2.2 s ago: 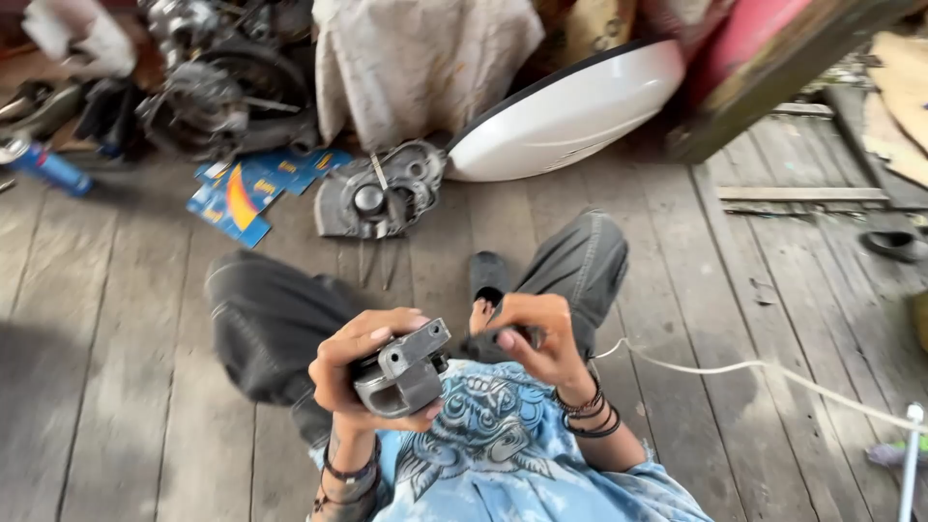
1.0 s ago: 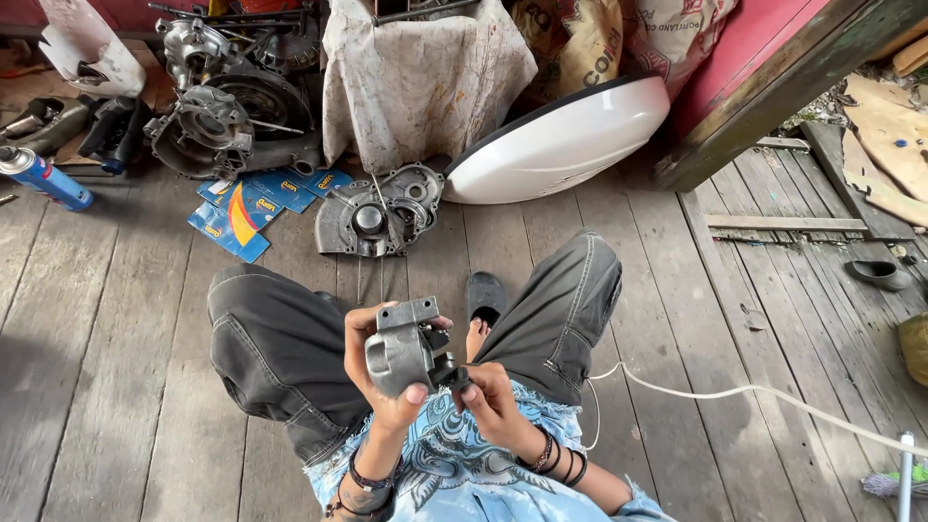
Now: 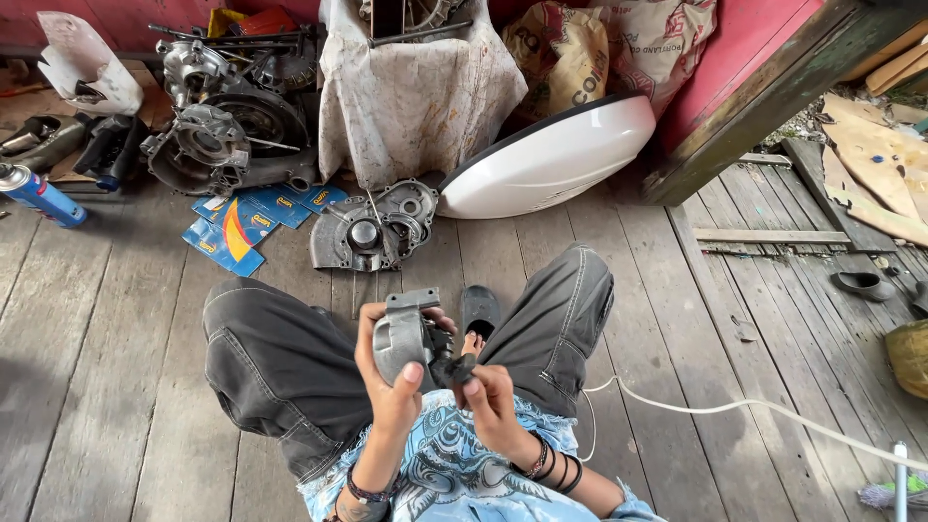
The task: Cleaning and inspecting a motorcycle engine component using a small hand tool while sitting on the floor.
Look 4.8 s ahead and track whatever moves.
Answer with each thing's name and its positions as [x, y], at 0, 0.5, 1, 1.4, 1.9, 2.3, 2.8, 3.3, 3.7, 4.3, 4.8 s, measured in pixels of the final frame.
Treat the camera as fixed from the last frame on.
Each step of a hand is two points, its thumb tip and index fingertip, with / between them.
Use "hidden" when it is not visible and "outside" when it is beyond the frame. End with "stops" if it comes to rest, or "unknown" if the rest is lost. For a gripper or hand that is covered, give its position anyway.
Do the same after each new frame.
gray metal engine housing: [406, 339] [422, 344] [405, 346] [418, 353] [425, 346] [404, 310] [452, 319] [453, 320] [446, 332] [440, 306] [428, 309]
black-handled wire brush: [461, 376] [464, 378] [457, 390] [466, 381] [471, 374] [481, 360] [500, 352] [498, 380] [483, 363] [478, 364] [465, 368]
left hand: [421, 365]/[399, 312] [440, 367]/[416, 315] [424, 368]/[398, 316] [443, 377]/[411, 323] [449, 370]/[418, 315] [372, 315]/[401, 272] [446, 331]/[460, 277] [471, 351]/[455, 285] [475, 373]/[441, 293] [413, 311]/[450, 270] [409, 313]/[440, 274]
right hand: [466, 381]/[453, 399] [467, 384]/[457, 408] [457, 391]/[450, 414] [468, 389]/[450, 395] [472, 383]/[462, 394] [485, 370]/[484, 366] [509, 357]/[487, 375] [507, 367]/[486, 396] [501, 355]/[487, 384] [488, 368]/[482, 393] [476, 373]/[474, 393]

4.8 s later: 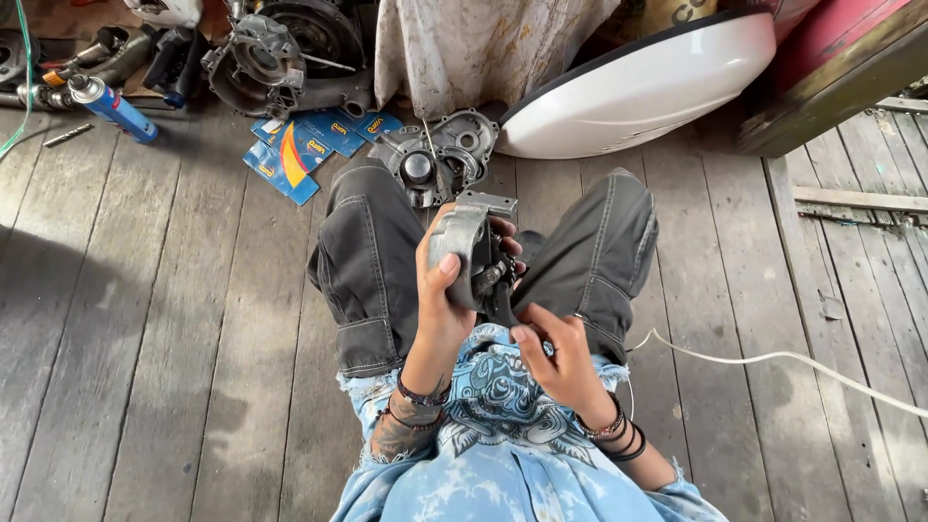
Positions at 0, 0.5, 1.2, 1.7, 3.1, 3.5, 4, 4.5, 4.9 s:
gray metal engine housing: [470, 252] [467, 253] [453, 253] [468, 257] [454, 258] stops
black-handled wire brush: [506, 316] [508, 308] [497, 321] [506, 320] [499, 304] [499, 308] [498, 302] stops
left hand: [448, 256]/[486, 213] [452, 263]/[480, 215] [431, 259]/[462, 212] [451, 255]/[480, 213] [453, 270]/[450, 212] [453, 270]/[442, 203] [456, 273]/[448, 207] [459, 279]/[451, 210] [451, 278]/[446, 210]
right hand: [518, 323]/[514, 344] [516, 313]/[506, 332] [507, 329]/[500, 344] [512, 320]/[502, 333] [501, 317]/[494, 318] [499, 324]/[498, 332] [505, 316]/[499, 316] stops

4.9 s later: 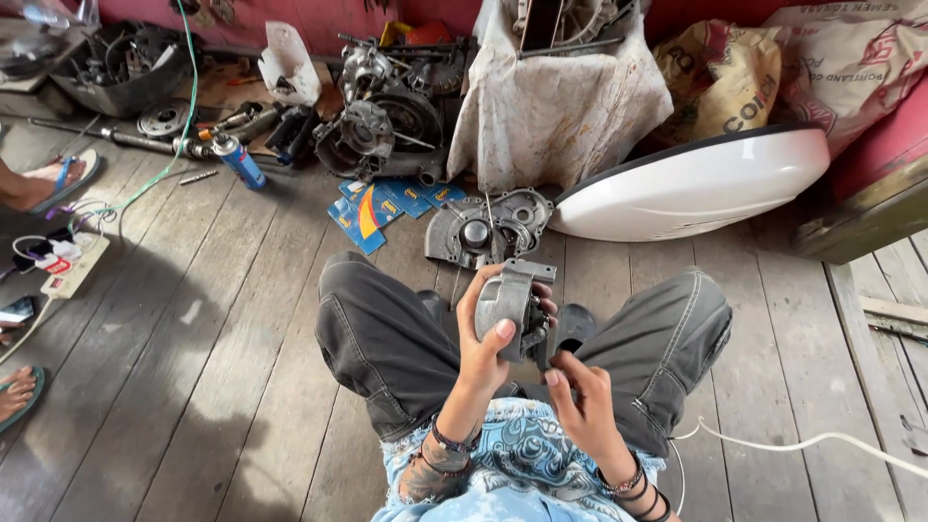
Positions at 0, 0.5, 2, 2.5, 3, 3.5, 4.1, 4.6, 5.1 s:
gray metal engine housing: [512, 310] [511, 309] [501, 312] [514, 316] [518, 319] [505, 316] [513, 290] [501, 286] [501, 288]
black-handled wire brush: [550, 358] [545, 362] [569, 322] [596, 286] [595, 296] [637, 266] [618, 235] [552, 218] [557, 220]
left hand: [511, 327]/[512, 270] [510, 326]/[507, 267] [519, 357]/[505, 277] [545, 339]/[519, 274] [547, 344]/[526, 276] [539, 339]/[506, 273] [472, 287]/[508, 269] [459, 268]/[506, 268] [467, 257]/[515, 266]
right hand: [548, 374]/[547, 383] [544, 375]/[544, 389] [562, 314]/[554, 320] [573, 297]/[570, 287] [556, 318]/[553, 304] [598, 276]/[600, 259] [565, 239]/[592, 263] [502, 230]/[525, 244] [513, 228]/[535, 243]

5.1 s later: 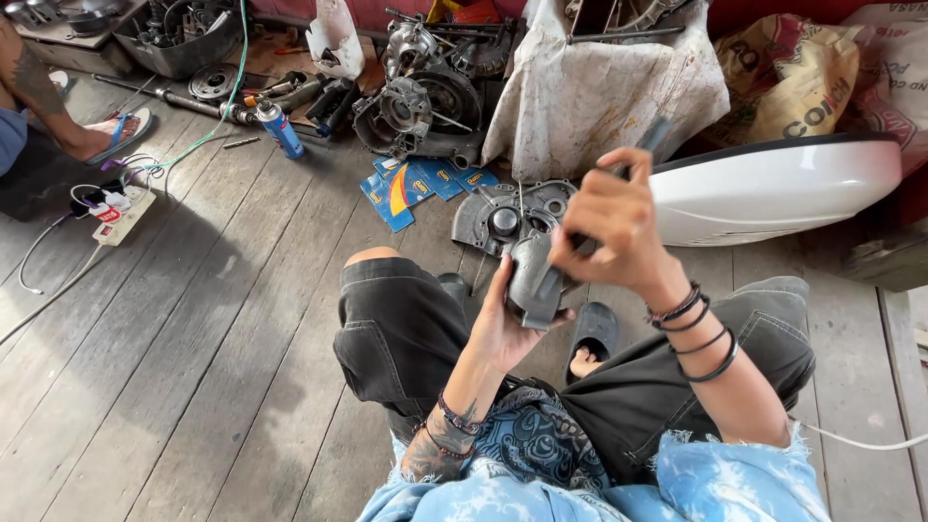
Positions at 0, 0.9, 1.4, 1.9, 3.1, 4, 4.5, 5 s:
gray metal engine housing: [535, 283] [532, 283] [529, 285] [525, 292] [510, 285] [517, 289] [519, 294] [513, 287]
black-handled wire brush: [602, 218] [610, 211] [595, 227] [605, 225] [603, 233] [586, 243] [588, 240] [601, 222]
left hand: [503, 248]/[551, 261] [501, 248]/[549, 255] [506, 263]/[537, 262] [524, 282]/[532, 234] [484, 278]/[522, 255] [502, 275]/[513, 232] [483, 259]/[516, 221] [478, 251]/[515, 244]
right hand: [554, 222]/[575, 239] [564, 220]/[581, 237] [548, 244]/[570, 263] [559, 237]/[581, 255] [542, 248]/[568, 264] [537, 246]/[562, 266] [532, 262]/[557, 279] [548, 228]/[572, 248]

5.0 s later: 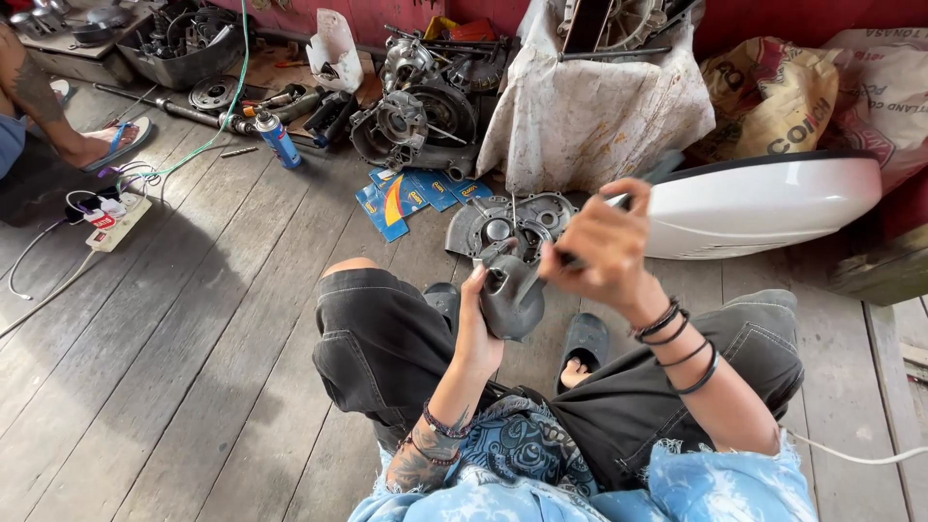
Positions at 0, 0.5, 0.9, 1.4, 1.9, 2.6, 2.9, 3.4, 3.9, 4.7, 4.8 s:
gray metal engine housing: [509, 294] [503, 286] [497, 281] [508, 286] [503, 281] [502, 282] [505, 280] [495, 280] [499, 253] [537, 224] [537, 226]
black-handled wire brush: [594, 232] [580, 243] [572, 242] [583, 227] [576, 238] [605, 221] [605, 226] [580, 207] [547, 260] [617, 192] [609, 195]
left hand: [475, 258]/[511, 253] [468, 263]/[488, 269] [460, 257]/[489, 266] [478, 255]/[510, 247] [466, 256]/[510, 237] [482, 272]/[504, 237] [488, 277]/[506, 239] [477, 275]/[492, 236] [463, 270]/[487, 258] [582, 280]/[528, 227] [587, 278]/[535, 221]
right hand: [543, 237]/[566, 257] [520, 260]/[545, 277] [515, 258]/[542, 275] [526, 238]/[554, 253] [517, 254]/[548, 268] [555, 222]/[580, 243] [546, 231]/[574, 251] [565, 205]/[566, 200] [490, 312]/[491, 209] [572, 230]/[562, 192] [558, 238]/[549, 195]

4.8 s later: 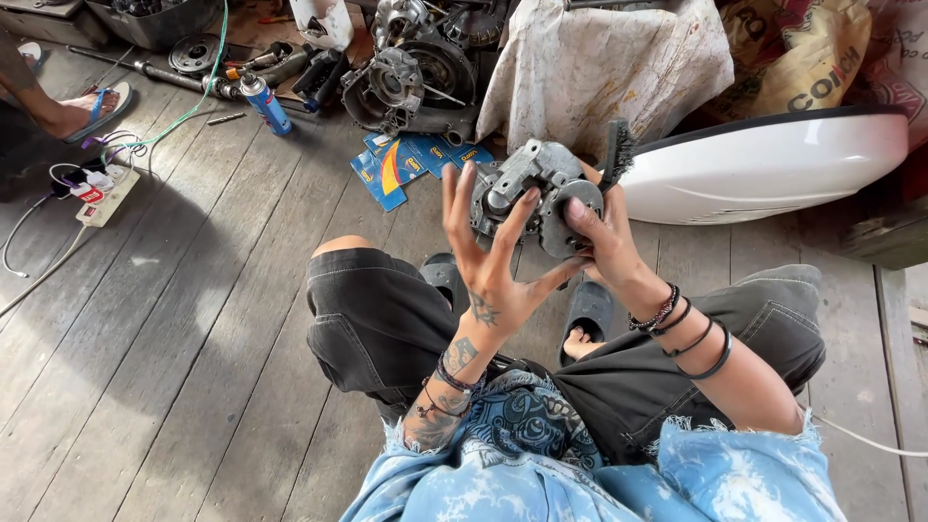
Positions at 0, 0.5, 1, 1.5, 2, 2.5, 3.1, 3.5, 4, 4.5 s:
gray metal engine housing: [536, 197] [524, 217] [518, 206] [479, 213] [466, 220] [476, 230] [484, 230] [488, 241] [503, 246] [499, 248]
black-handled wire brush: [616, 160] [586, 181] [574, 208] [586, 190] [559, 223] [565, 264] [573, 253] [580, 251] [593, 249] [593, 257]
left hand: [592, 253]/[534, 192] [571, 273]/[496, 196] [526, 273]/[494, 193] [487, 248]/[467, 210] [501, 255]/[452, 202] [522, 270]/[456, 177] [523, 273]/[482, 210] [537, 277]/[504, 213] [549, 287]/[520, 226] [545, 290]/[508, 221]
right hand: [560, 209]/[550, 161] [553, 250]/[524, 188] [510, 243]/[539, 164] [579, 188]/[567, 168] [543, 221]/[541, 210] [546, 270]/[550, 258] [552, 262]/[553, 248] [562, 254]/[564, 243] [571, 252]/[577, 242] [571, 259]/[578, 253]

